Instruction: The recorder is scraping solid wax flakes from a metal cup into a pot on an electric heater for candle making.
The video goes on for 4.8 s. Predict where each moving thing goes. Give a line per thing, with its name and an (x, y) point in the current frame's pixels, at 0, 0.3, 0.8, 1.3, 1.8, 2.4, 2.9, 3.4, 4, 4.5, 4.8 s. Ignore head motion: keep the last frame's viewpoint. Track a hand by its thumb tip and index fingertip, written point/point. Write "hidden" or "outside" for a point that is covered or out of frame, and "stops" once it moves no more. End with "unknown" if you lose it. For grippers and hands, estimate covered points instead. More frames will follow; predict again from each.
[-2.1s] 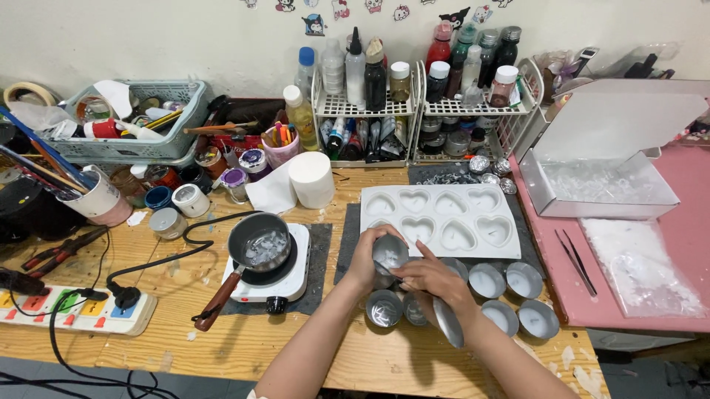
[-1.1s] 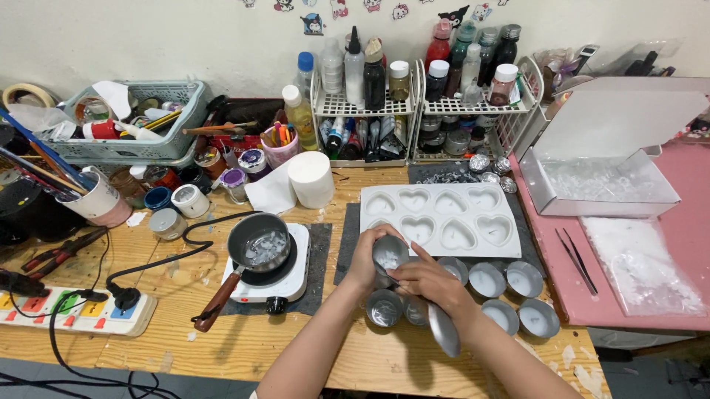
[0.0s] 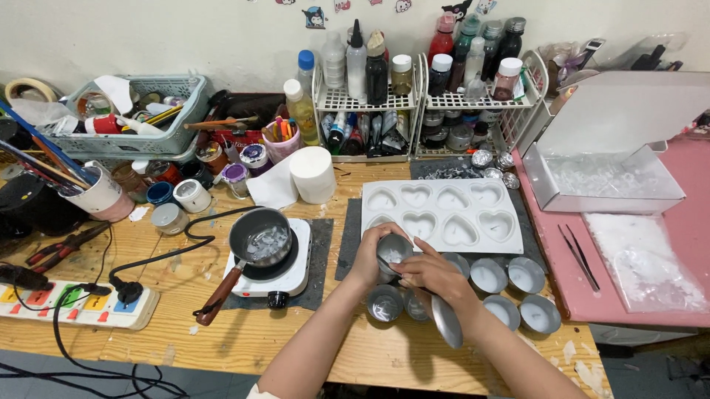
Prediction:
metal spoon: (439, 305) (438, 301) (441, 305) (438, 300) (434, 299) (442, 289) (443, 283) (424, 307) (430, 302) (437, 295) (432, 303)
right hand: (408, 291)/(399, 280) (408, 270)/(408, 268) (408, 283)/(406, 275) (409, 275)/(407, 265) (410, 284)/(400, 272) (411, 266)/(410, 258) (409, 271)/(405, 263) (407, 286)/(399, 275) (406, 283)/(399, 272) (416, 264)/(412, 261) (416, 277)/(408, 265)

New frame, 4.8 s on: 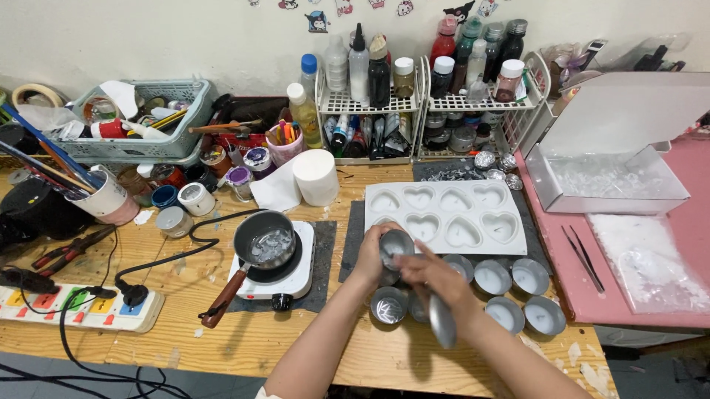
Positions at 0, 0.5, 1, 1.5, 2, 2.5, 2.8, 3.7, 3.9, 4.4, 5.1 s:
metal spoon: (436, 303) (438, 292) (443, 287) (434, 298) (436, 294) (426, 301) (430, 298) (443, 292) (429, 309) (429, 306) (445, 285)
right hand: (421, 276)/(412, 264) (419, 264)/(417, 259) (416, 274)/(409, 265) (414, 289)/(408, 279) (408, 283)/(405, 274) (408, 281)/(405, 271) (407, 285)/(395, 274) (414, 277)/(409, 270) (410, 287)/(404, 278) (407, 281)/(407, 274) (416, 268)/(414, 265)

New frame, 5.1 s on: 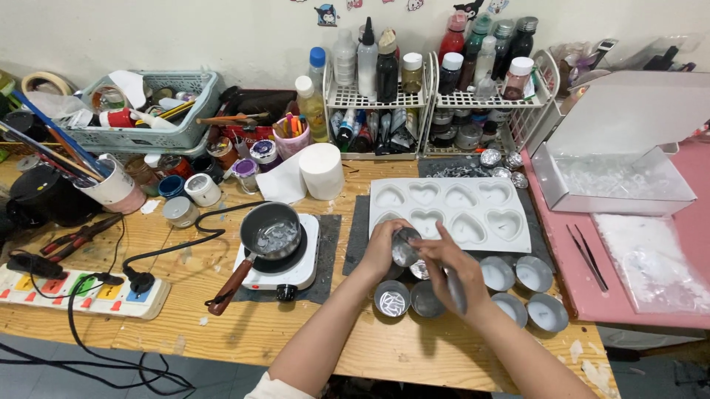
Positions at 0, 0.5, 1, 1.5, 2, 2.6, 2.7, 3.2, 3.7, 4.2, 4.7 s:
small round metal cup: (405, 246) (401, 247) (399, 240) (284, 211) (271, 214) (262, 209) (259, 206) (256, 202) (257, 203) (251, 193) (266, 207)
metal spoon: (450, 278) (445, 288) (455, 278) (338, 223) (317, 233) (308, 244) (311, 234) (305, 243) (311, 237) (318, 209) (323, 197)
left hand: (391, 221)/(410, 235) (395, 222)/(412, 237) (389, 215)/(407, 228) (275, 186)/(278, 195) (262, 193)/(260, 191) (257, 191)/(260, 188) (248, 189)/(260, 187) (245, 186)/(260, 181) (255, 193)/(262, 184) (246, 186)/(252, 173) (266, 201)/(266, 187)
right hand: (421, 261)/(420, 258) (426, 269)/(416, 257) (426, 263)/(426, 254) (319, 221)/(310, 211) (306, 235)/(285, 229) (303, 231)/(279, 225) (306, 231)/(281, 225) (292, 234)/(278, 226) (302, 230)/(285, 221) (302, 214)/(298, 213) (310, 197)/(309, 200)

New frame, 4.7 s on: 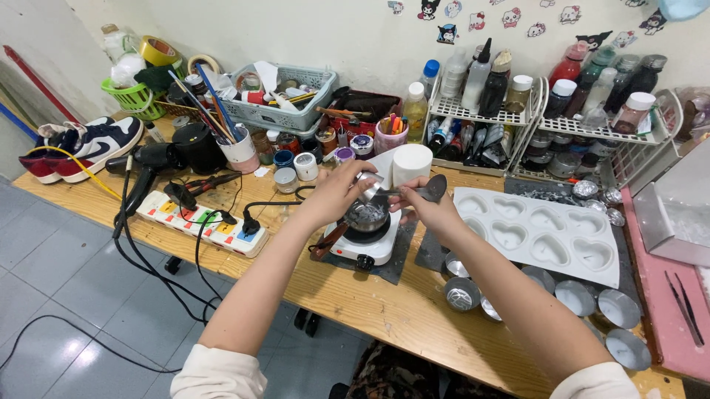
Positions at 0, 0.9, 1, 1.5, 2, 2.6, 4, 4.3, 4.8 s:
small round metal cup: (367, 186) (382, 187) (408, 204) (497, 246) (368, 184) (368, 187) (467, 239) (494, 250) (481, 250)
metal spoon: (415, 191) (500, 203) (544, 224) (551, 291) (427, 226) (411, 228) (542, 271) (550, 277) (522, 304)
left hand: (370, 180)/(370, 171) (362, 161)/(385, 171) (391, 174)/(415, 184) (491, 216)/(506, 236) (363, 159)/(361, 175) (362, 163)/(368, 172) (457, 210)/(476, 224) (491, 223)/(509, 239) (473, 226)/(489, 241)
right hand: (404, 188)/(401, 191) (483, 193)/(477, 195) (526, 212)/(519, 212) (546, 278)/(527, 254) (421, 213)/(398, 205) (405, 215)/(387, 205) (518, 262)/(507, 243) (527, 266)/(522, 250) (510, 287)/(507, 269)

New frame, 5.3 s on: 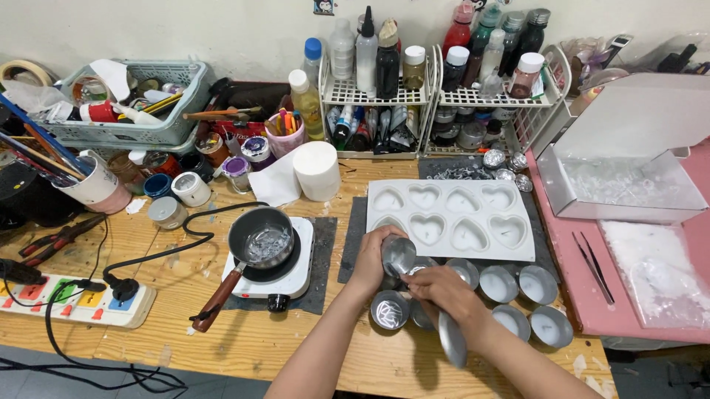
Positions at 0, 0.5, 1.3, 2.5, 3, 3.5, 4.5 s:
small round metal cup: (398, 255) (396, 253) (396, 256) (394, 253) (304, 217) (262, 209) (345, 231)
metal spoon: (443, 317) (441, 312) (433, 324) (444, 310) (370, 261) (316, 258) (440, 271)
left hand: (380, 228)/(402, 241) (381, 227)/(402, 242) (376, 225)/(399, 241) (377, 228)/(399, 241) (281, 192)/(297, 196) (253, 194)/(255, 196) (319, 206)/(349, 210)
right hand: (421, 292)/(419, 285) (420, 287)/(419, 278) (415, 298)/(407, 284) (418, 291)/(417, 284) (346, 250)/(330, 238) (303, 252)/(283, 244) (416, 261)/(413, 256)

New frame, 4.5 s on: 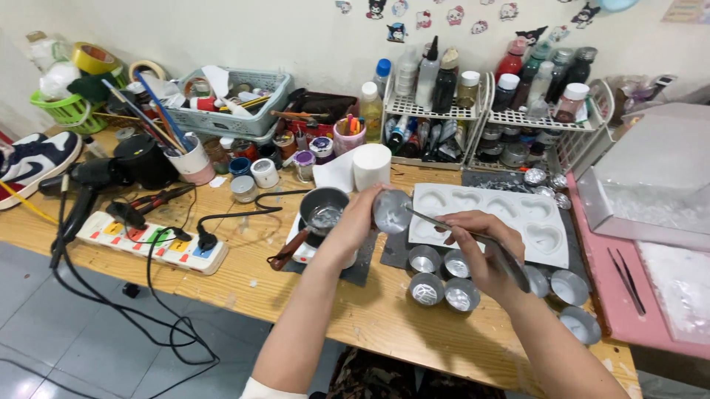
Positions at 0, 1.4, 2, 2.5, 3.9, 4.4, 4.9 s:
small round metal cup: (392, 211) (385, 188) (324, 180) (421, 207) (443, 231) (440, 241) (440, 243)
metal spoon: (475, 238) (442, 239) (375, 207) (492, 208) (493, 254) (503, 256) (502, 245)
left hand: (373, 186)/(396, 194) (376, 168)/(385, 180) (319, 164)/(317, 163) (399, 189)/(421, 191) (422, 211)/(445, 217) (424, 218)/(446, 231) (427, 220)/(446, 232)
right hand: (455, 229)/(453, 224) (420, 227)/(412, 215) (365, 211)/(351, 199) (472, 206)/(467, 207) (474, 241)/(477, 235) (480, 243)/(479, 241) (481, 239)/(479, 241)

